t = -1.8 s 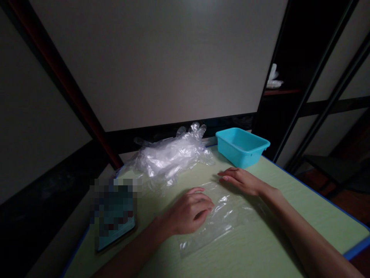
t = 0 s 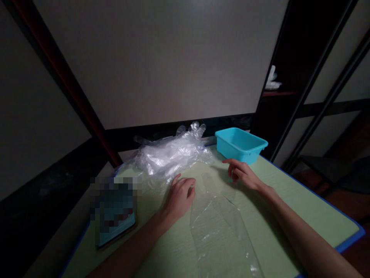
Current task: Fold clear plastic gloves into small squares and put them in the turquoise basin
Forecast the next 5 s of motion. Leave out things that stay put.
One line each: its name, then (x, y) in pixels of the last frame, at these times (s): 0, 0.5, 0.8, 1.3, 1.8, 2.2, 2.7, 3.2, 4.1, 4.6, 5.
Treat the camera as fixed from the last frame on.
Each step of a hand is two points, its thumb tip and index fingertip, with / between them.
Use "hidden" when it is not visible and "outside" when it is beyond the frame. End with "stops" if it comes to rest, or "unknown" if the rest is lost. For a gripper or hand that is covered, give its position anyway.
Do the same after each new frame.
left hand: (192, 188)/(198, 186) (193, 189)/(198, 187) (192, 189)/(198, 183) (208, 202)/(217, 192) (236, 268)/(250, 236) (238, 273)/(251, 240) outside/(256, 243) outside/(270, 270) outside outside outside
right hand: (234, 172)/(222, 165) (229, 170)/(221, 164) (227, 170)/(219, 167) (225, 171)/(217, 169) (211, 187)/(200, 182) stops

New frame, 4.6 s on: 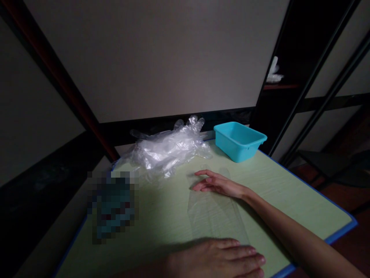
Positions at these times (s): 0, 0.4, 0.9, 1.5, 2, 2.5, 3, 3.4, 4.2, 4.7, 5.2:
clear plastic glove: (217, 218) (217, 217) (217, 217) (216, 215) (216, 219) (216, 219) (216, 217) (215, 213) (216, 208) stops
left hand: outside/(261, 275) outside/(259, 273) outside/(260, 275) (242, 276)/(258, 248) (245, 270)/(248, 222) outside (223, 246)/(231, 208) (221, 245)/(230, 207) (208, 210)/(211, 185) unknown
right hand: (205, 180)/(196, 176) (207, 184)/(199, 177) (209, 188)/(200, 173) (208, 185)/(199, 172) (208, 183)/(201, 170) (208, 183)/(202, 170) (208, 183)/(202, 170) (209, 183)/(202, 169) (211, 179)/(205, 168) stops

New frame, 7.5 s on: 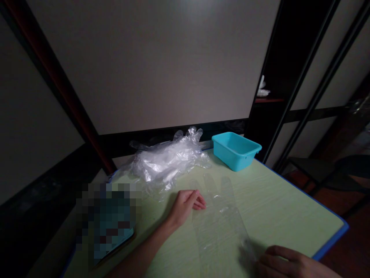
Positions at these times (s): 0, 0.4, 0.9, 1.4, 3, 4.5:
clear plastic glove: (221, 229) (221, 231) (222, 233) (220, 231) (217, 199) (214, 193)

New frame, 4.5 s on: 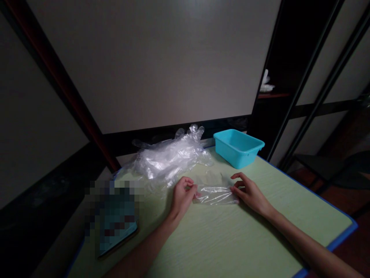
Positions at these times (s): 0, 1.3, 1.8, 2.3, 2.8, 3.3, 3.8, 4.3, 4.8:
left hand: (198, 186)/(194, 184) (199, 194)/(195, 182) (198, 195)/(196, 182) (195, 191)/(191, 181) (196, 195)/(193, 181) (197, 195)/(195, 182) (195, 189)/(192, 182) (196, 191)/(193, 182) (197, 193)/(192, 180)
right hand: (231, 186)/(231, 180) (231, 190)/(231, 178) (231, 189)/(232, 178) (234, 189)/(236, 178) (236, 190)/(235, 180) (236, 191)/(235, 181) (230, 173)/(231, 170) (227, 176)/(228, 168) (228, 176)/(229, 169)

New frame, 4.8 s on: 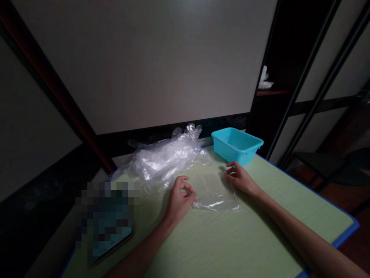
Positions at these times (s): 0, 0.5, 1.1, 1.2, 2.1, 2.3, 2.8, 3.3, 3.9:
left hand: (195, 194)/(189, 181) (196, 196)/(190, 181) (196, 197)/(190, 181) (197, 199)/(192, 181) (199, 206)/(193, 176) (199, 207)/(194, 177) (198, 197)/(192, 177) stops
right hand: (226, 176)/(228, 168) (227, 174)/(230, 167) (228, 175)/(226, 169) (228, 174)/(226, 170) (232, 173)/(229, 170) (233, 173)/(229, 171) (240, 184)/(234, 184) (256, 208)/(240, 206) (254, 208)/(237, 205)

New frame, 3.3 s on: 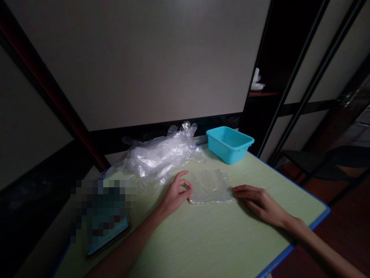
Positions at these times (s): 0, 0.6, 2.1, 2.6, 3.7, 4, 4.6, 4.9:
clear plastic glove: (210, 188) (211, 188) (212, 189) (213, 190) (213, 191) (214, 191) (216, 193) (216, 193)
left hand: (193, 191)/(189, 175) (194, 191)/(190, 176) (193, 197)/(189, 174) (195, 205)/(195, 177) (215, 223)/(216, 194) (222, 238)/(216, 197) (213, 222)/(216, 197) (210, 214)/(214, 191)
right hand: (246, 200)/(232, 199) (245, 200)/(229, 198) (250, 194)/(238, 195) (247, 223)/(232, 207) (246, 220)/(232, 201) (246, 221)/(233, 203) (247, 226)/(233, 215) (240, 215)/(228, 205)

